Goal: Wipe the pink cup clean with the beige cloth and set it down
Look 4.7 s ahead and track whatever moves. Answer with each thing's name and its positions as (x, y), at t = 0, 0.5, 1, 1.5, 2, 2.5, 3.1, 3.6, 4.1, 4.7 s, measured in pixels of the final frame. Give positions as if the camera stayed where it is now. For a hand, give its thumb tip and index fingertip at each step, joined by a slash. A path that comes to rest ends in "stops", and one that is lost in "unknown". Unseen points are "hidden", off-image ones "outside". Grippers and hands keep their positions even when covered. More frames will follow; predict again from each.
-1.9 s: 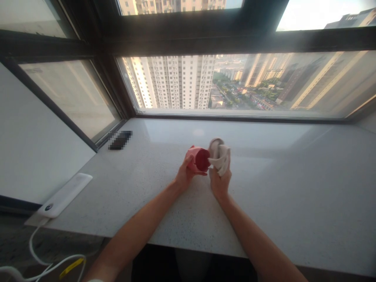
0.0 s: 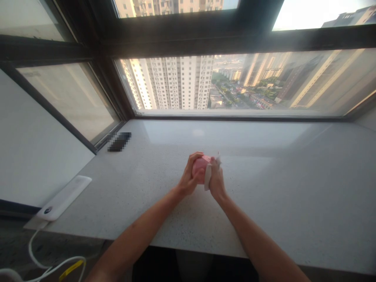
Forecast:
beige cloth: (211, 170) (205, 169) (208, 169) (205, 170) (208, 170) (233, 161) (222, 155) (222, 156) (230, 159) (218, 197)
left hand: (201, 168)/(203, 155) (193, 160)/(201, 155) (195, 162)/(198, 152) (195, 160)/(201, 155) (198, 161)/(202, 155) (188, 155)/(197, 151) (209, 178)/(201, 153) (208, 176)/(197, 153) (206, 175)/(196, 156) (197, 200)/(203, 192)
right hand: (209, 158)/(205, 169) (201, 163)/(205, 177) (204, 161)/(205, 174) (200, 166)/(203, 179) (204, 164)/(207, 177) (240, 158)/(230, 158) (221, 153)/(213, 156) (226, 152)/(217, 154) (240, 154)/(236, 151) (236, 187)/(240, 174)

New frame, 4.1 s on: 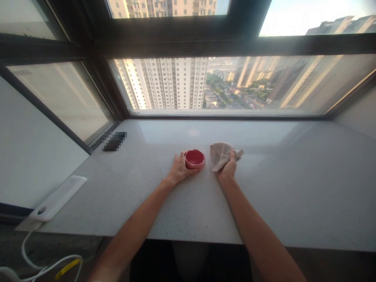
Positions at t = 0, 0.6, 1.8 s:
beige cloth: (223, 156) (211, 191) (198, 192)
left hand: (201, 172)/(191, 154) (192, 194)/(198, 186) (185, 202)/(191, 192)
right hand: (233, 150)/(229, 148) (229, 181)/(232, 169) (195, 206)/(198, 187)

